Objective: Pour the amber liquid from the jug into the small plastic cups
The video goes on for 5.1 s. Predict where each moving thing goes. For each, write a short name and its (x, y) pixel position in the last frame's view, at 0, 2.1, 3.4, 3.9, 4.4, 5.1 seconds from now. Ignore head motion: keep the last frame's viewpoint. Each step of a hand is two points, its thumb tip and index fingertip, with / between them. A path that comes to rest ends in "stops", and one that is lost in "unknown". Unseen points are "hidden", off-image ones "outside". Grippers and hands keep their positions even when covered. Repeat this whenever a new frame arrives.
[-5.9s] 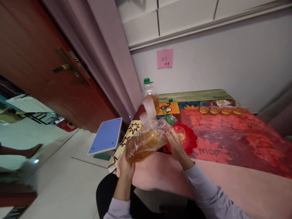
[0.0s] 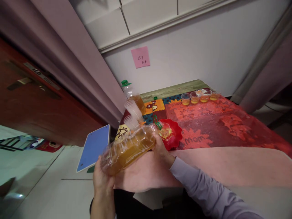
open clear jug with green handle: (129, 149) (130, 149) (129, 149) (125, 147) (120, 149) (116, 152)
small clear plastic cup: (165, 130) (165, 130) (165, 130) (164, 130) (163, 130) (174, 100)
left hand: (103, 154)/(108, 152) (103, 154)/(108, 152) (111, 163)/(112, 151) (123, 164)/(114, 152) (121, 164)/(114, 154) (119, 166)/(116, 161)

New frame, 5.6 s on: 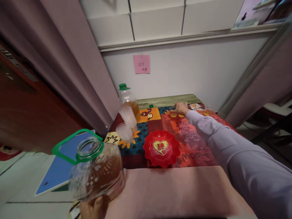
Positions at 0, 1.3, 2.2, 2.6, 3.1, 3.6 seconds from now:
open clear jug with green handle: (98, 172) (109, 169) (110, 166) (107, 166) (116, 161) (126, 166)
small clear plastic cup: hidden (123, 133) (152, 136) (162, 143) (164, 149) (164, 149)
left hand: (100, 192)/(100, 188) (103, 194)/(95, 175) (106, 190)/(96, 173) (107, 189)/(96, 172) (112, 186)/(98, 170) (88, 185)/(95, 168)
right hand: (168, 111)/(175, 109) (128, 134)/(126, 137) (157, 135)/(156, 138) (166, 144)/(164, 143) (146, 164)/(146, 144) (146, 151)/(140, 139)

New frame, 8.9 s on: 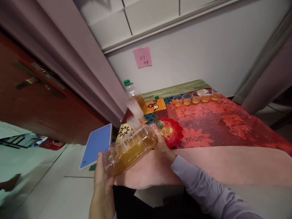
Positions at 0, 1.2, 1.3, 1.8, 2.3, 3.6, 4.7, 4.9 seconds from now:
open clear jug with green handle: (131, 149) (135, 147) (135, 147) (129, 151) (125, 148) (121, 155) (125, 151) (125, 151)
small clear plastic cup: (166, 129) (166, 129) (166, 129) (166, 129) (164, 129) (168, 102) (169, 104) (169, 104)
left hand: (104, 151)/(112, 149) (111, 152)/(117, 149) (112, 153)/(119, 149) (126, 168)/(114, 151) (121, 166)/(111, 157) (119, 168)/(112, 165) unknown

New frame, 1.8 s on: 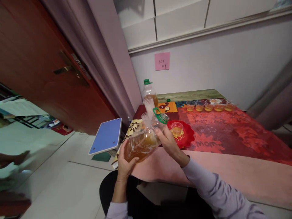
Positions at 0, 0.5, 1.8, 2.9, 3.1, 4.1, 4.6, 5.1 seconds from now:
open clear jug with green handle: (143, 142) (137, 140) (131, 146) (135, 143) (136, 142) (135, 141) (134, 140) (145, 142)
small clear plastic cup: (177, 130) (175, 129) (180, 104) (182, 106) stops
small clear plastic cup: hidden hidden hidden (147, 117) (147, 118) (172, 124) (175, 127) (176, 127)
left hand: (138, 156)/(127, 140) (132, 155)/(123, 145) (129, 157)/(121, 153) unknown
right hand: (154, 128)/(153, 124) (167, 128)/(166, 116) (178, 105)/(181, 101) (148, 120)/(147, 121) (149, 119)/(149, 121) (176, 124)/(175, 126) (179, 130)/(175, 125) (161, 131)/(156, 124)

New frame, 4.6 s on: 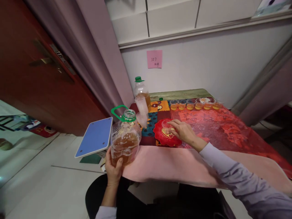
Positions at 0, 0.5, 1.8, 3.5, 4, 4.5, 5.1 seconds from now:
open clear jug with green handle: (125, 141) (136, 142) (134, 144) stops
left hand: (121, 156)/(111, 146) (130, 154)/(117, 142) (111, 145)/(114, 143) (108, 144)/(110, 140) (109, 142)/(112, 140) stops
right hand: (171, 129)/(167, 124) (152, 131)/(148, 124) (156, 128)/(151, 122) (157, 127)/(148, 125) stops

